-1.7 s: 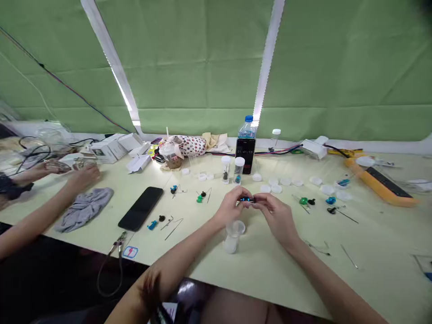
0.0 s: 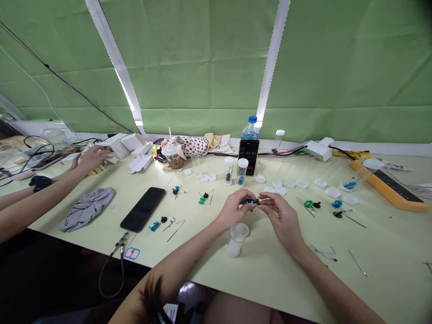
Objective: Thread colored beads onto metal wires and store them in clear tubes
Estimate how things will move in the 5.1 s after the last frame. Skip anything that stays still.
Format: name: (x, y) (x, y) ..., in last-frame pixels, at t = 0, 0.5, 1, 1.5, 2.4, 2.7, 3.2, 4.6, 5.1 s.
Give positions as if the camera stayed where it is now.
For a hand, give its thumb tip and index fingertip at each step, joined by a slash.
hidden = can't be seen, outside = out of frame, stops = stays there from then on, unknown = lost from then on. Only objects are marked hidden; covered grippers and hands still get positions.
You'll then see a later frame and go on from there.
right hand: (262, 204)/(260, 196) (264, 204)/(262, 198) (264, 204)/(262, 199) (265, 203)/(261, 199) (265, 203)/(259, 201) (262, 204)/(261, 196) (264, 204)/(261, 203) (264, 205)/(261, 201) (265, 205)/(260, 205)

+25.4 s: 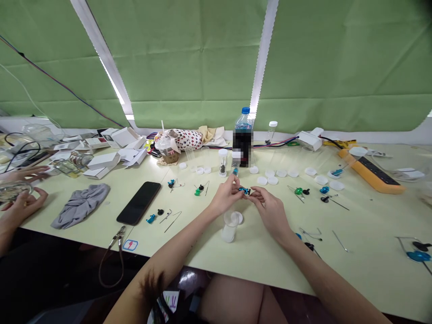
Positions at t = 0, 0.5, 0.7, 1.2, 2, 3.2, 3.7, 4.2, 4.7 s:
blue and black bead assembly: (245, 191) (246, 193) (247, 192) (246, 192) (247, 194) (247, 191) (248, 192) (234, 179) (228, 179)
left hand: (247, 192)/(239, 187) (248, 195)/(243, 191) (250, 196)/(243, 191) (247, 194)/(239, 189) (250, 196)/(242, 192) (248, 194)/(241, 190) (247, 193)/(246, 184) (234, 179)/(237, 177) (233, 181)/(232, 179)
right hand: (252, 196)/(250, 190) (254, 197)/(250, 196) (254, 196)/(250, 198) (252, 197)/(249, 193) (253, 195)/(251, 203) (253, 196)/(250, 194) (253, 193)/(246, 197) (248, 197)/(244, 195) (248, 196)/(241, 197)

